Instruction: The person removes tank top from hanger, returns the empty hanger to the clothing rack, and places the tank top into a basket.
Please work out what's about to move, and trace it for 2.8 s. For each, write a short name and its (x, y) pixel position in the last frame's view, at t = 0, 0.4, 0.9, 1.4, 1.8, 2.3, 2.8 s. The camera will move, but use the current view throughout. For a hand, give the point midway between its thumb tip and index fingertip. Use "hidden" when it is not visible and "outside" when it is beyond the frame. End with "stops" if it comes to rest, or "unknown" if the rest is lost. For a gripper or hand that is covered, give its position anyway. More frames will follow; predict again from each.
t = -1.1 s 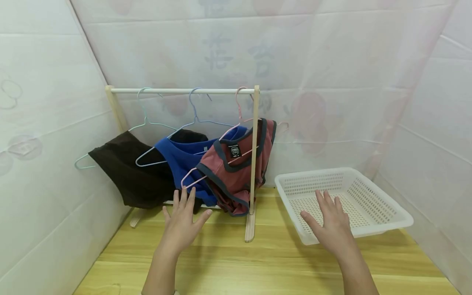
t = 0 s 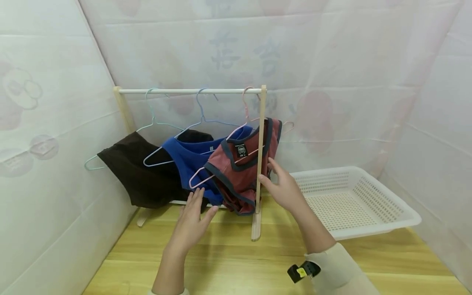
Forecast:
left hand: (211, 198) (215, 199) (234, 210) (253, 199) (248, 176) (247, 136) (251, 116)
right hand: (268, 166) (265, 152) (261, 151) (262, 154) stops

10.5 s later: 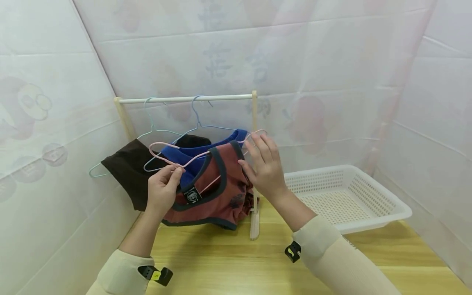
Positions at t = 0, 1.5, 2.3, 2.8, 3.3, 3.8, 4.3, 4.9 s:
red tank top with gray trim: (219, 191) (224, 199) (226, 199) (229, 199) (229, 199) (231, 198) stops
pink wire hanger: (195, 177) (212, 185) stops
left hand: (182, 172) (207, 173) (208, 176) stops
right hand: (246, 151) (246, 167) (254, 166) (261, 164) (264, 165) (271, 164) (276, 161) (281, 158)

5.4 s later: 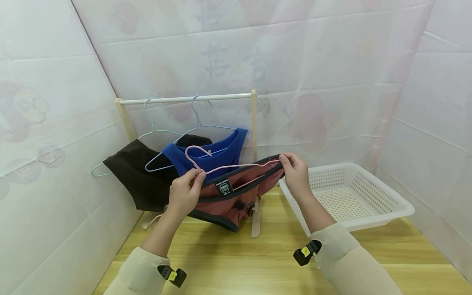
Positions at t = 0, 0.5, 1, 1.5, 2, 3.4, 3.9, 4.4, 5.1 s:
red tank top with gray trim: (233, 194) (233, 194) (231, 194) (230, 195) (229, 196) (230, 205) stops
pink wire hanger: (215, 184) (212, 183) (210, 183) (211, 182) (215, 180) (226, 175) stops
left hand: (206, 177) (204, 175) (201, 172) (202, 172) (206, 170) (219, 165) (218, 163) (220, 163) (223, 164)
right hand: (284, 157) (288, 156) (287, 155) (281, 157) (273, 162) (253, 186) (250, 203) (248, 208) (233, 197)

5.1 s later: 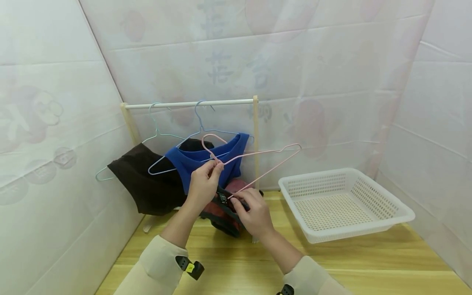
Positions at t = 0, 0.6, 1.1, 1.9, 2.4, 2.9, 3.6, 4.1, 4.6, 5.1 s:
red tank top with gray trim: (231, 210) (239, 209) (242, 209) (240, 207) (239, 209) (237, 212) (235, 213) stops
pink wire hanger: (230, 177) (233, 177) (235, 177) (238, 174) (238, 171) (237, 168) (232, 166) (218, 168) (196, 167) (201, 165)
right hand: (235, 200) (214, 208) (212, 209) (212, 216) (209, 225) (211, 233) (225, 230) (237, 231) stops

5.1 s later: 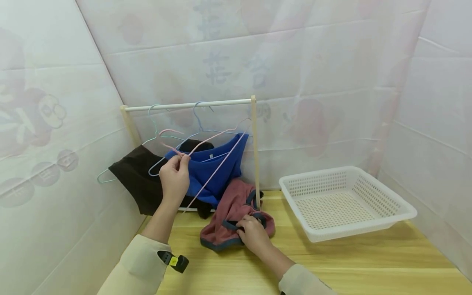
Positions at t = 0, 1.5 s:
pink wire hanger: (201, 166) (219, 134)
left hand: (189, 158) (223, 121)

